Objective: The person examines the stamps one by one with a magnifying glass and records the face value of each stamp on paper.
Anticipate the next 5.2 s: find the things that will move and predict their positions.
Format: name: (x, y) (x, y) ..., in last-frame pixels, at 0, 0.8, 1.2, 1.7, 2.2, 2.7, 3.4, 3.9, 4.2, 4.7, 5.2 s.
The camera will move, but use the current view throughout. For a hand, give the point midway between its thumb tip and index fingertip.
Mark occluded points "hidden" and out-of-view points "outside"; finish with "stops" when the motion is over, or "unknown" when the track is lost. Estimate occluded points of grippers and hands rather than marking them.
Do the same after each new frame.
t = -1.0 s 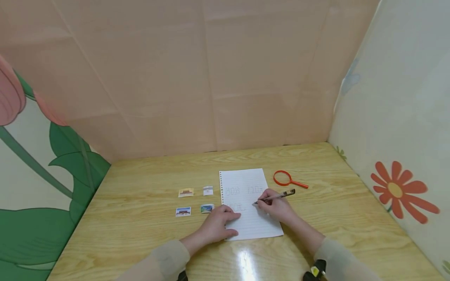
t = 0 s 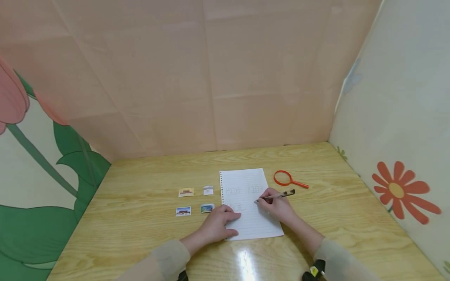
black pen: (276, 196) (277, 202) (274, 201) (275, 201) (281, 197) (279, 197) (282, 200) (280, 197) (279, 197) (286, 196) (285, 197)
right hand: (268, 201) (269, 208) (266, 207) (268, 205) (273, 202) (271, 202) (274, 205) (272, 202) (272, 201) (278, 201) (278, 201)

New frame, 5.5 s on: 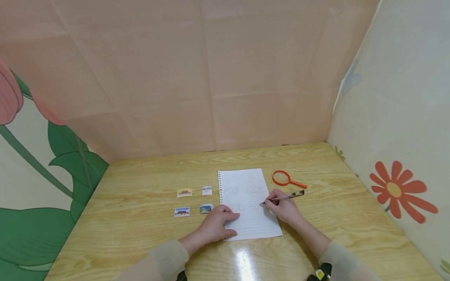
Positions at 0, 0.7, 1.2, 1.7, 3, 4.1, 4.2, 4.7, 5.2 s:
black pen: (283, 197) (286, 197) (286, 198) (284, 199) (285, 198) (289, 200) (291, 200) (299, 200) (299, 209)
right hand: (276, 202) (279, 201) (279, 203) (277, 204) (278, 203) (279, 201) (280, 199) (288, 195) (294, 194)

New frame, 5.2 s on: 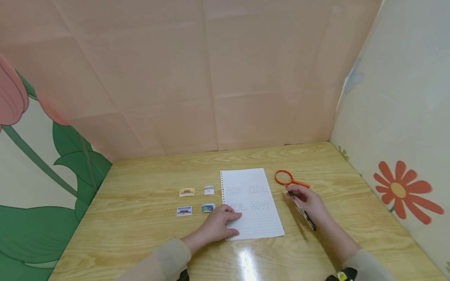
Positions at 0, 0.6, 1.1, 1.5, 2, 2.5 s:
black pen: (301, 209) (298, 211) (309, 207) (326, 197) stops
right hand: (297, 194) (298, 190) (307, 188) (324, 183) (329, 184) (327, 185)

